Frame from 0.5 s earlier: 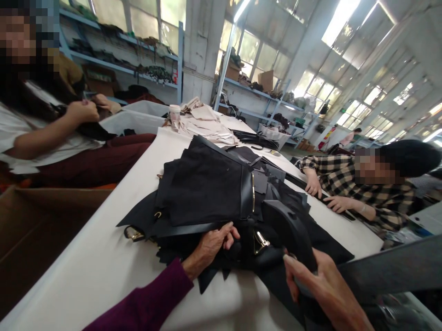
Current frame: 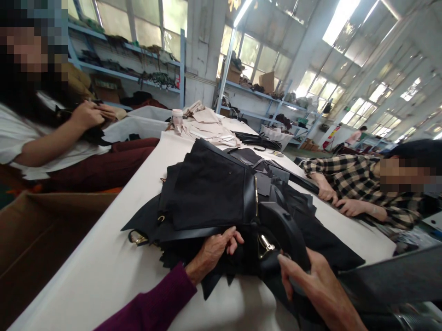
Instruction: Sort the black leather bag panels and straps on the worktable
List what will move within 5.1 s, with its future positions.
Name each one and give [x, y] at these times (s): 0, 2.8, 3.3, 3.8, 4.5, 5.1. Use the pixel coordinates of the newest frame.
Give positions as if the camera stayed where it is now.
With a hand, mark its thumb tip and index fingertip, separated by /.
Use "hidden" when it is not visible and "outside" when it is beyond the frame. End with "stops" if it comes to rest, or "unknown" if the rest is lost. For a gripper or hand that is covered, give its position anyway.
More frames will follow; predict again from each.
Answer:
black curved handheld tool with hose: [285, 234] hidden [296, 245] [307, 240] [312, 275] [272, 260]
black bag panel with gold zipper and clasp: [213, 191] [220, 225] [215, 253] [216, 248] [200, 280] [191, 279]
left hand: [232, 229]/[241, 243] [228, 199]/[228, 200] [232, 234]/[240, 227] [259, 212]/[249, 210] [249, 274]/[257, 267] [243, 282]/[251, 273]

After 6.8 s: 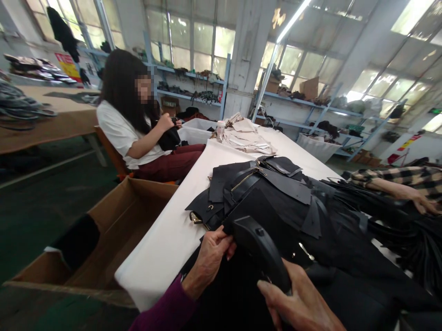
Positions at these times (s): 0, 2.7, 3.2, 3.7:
black curved handheld tool with hose: [262, 250] hidden hidden [310, 295]
black bag panel with leather flap and zipper: [273, 195] [275, 199] [284, 208] [291, 240]
left hand: [237, 234]/[236, 250] [257, 173]/[266, 171] [263, 185]/[261, 189] [257, 211]/[251, 221]

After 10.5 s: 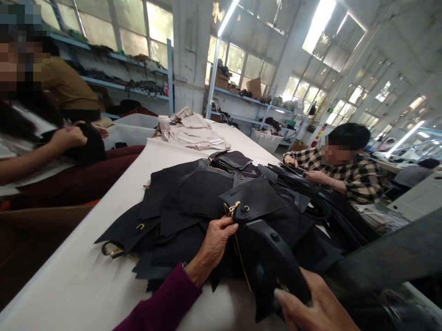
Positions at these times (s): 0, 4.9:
black bag panel with leather flap and zipper: [259, 216] [237, 206]
left hand: [241, 224]/[245, 221] [277, 204]/[278, 205]

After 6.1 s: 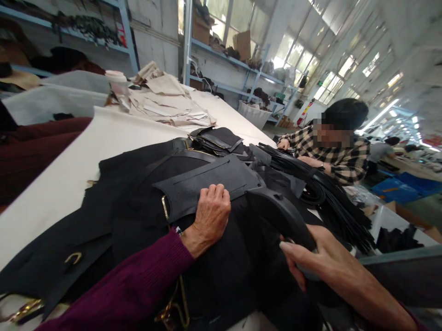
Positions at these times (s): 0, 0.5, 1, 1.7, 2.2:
black curved handheld tool with hose: [285, 223] [261, 190] [262, 200] [278, 200] [268, 220]
black bag panel with leather flap and zipper: [214, 221] [215, 219] [219, 215] [217, 229] [214, 240]
left hand: [228, 202]/[226, 197] [224, 203]/[225, 202] [220, 167]/[220, 163] [241, 203]/[247, 199] [237, 212]/[244, 207]
right hand: [281, 240]/[299, 271] [255, 194]/[262, 211] [259, 211]/[271, 238] [275, 218]/[286, 256] [268, 254]/[284, 298]

